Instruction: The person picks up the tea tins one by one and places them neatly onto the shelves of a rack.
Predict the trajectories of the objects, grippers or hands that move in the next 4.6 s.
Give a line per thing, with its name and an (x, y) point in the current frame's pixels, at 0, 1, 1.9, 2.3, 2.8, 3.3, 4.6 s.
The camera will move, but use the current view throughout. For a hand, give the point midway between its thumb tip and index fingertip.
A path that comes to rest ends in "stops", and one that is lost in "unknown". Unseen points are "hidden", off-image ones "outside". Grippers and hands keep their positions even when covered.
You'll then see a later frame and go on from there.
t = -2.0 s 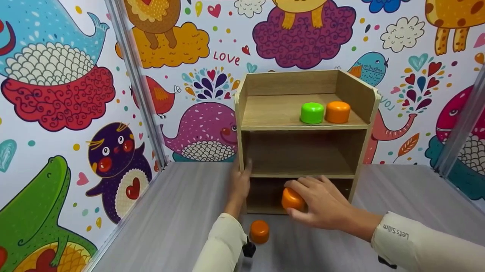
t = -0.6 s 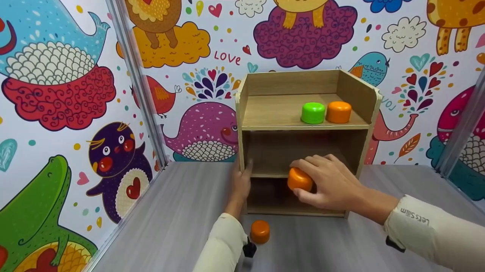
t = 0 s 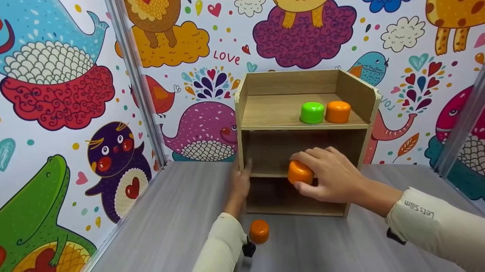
orange tea tin: (300, 173) (298, 158) (299, 138) (298, 127) (293, 111) (282, 97) (288, 101)
right hand: (294, 176) (291, 160) (292, 140) (290, 131) (285, 114) (275, 100) (282, 102)

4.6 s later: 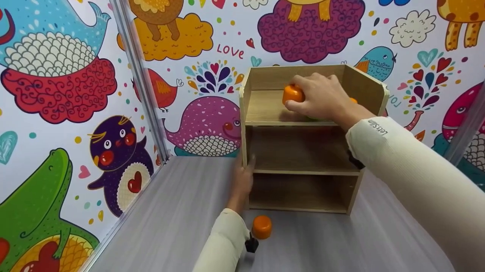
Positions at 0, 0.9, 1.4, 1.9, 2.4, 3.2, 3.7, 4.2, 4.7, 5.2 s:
orange tea tin: (293, 96) (294, 107) stops
right hand: (288, 97) (287, 107) (286, 108) (286, 108) (288, 104) (318, 95) (312, 135) (303, 161) (289, 180) (278, 193)

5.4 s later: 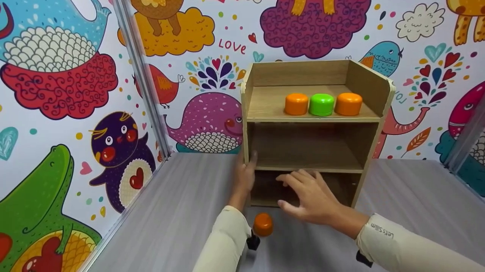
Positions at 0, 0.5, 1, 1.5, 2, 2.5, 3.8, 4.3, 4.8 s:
right hand: (277, 195) (268, 204) (265, 212) (264, 220) (262, 225) (260, 228) stops

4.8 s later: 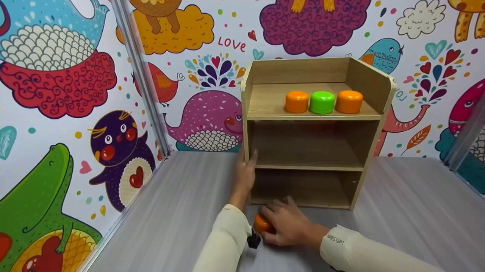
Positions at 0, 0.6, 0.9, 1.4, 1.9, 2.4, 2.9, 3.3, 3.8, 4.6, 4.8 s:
orange tea tin: (264, 223) (264, 222) (268, 220) (270, 216) (271, 209) (272, 198) (273, 186) (274, 173) (278, 154) (276, 132) (276, 127)
right hand: (259, 227) (261, 227) (265, 224) (267, 219) (268, 213) (268, 202) (268, 188) (270, 176) (274, 157) (272, 134) (271, 129)

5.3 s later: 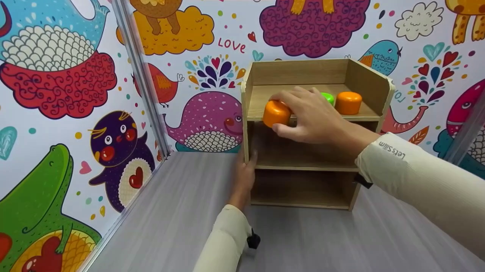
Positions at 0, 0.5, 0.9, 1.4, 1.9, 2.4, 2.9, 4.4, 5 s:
orange tea tin: (277, 114) (272, 102) (270, 98) (274, 96) (274, 99) (271, 101) stops
right hand: (271, 116) (267, 103) (265, 99) (268, 98) (268, 100) stops

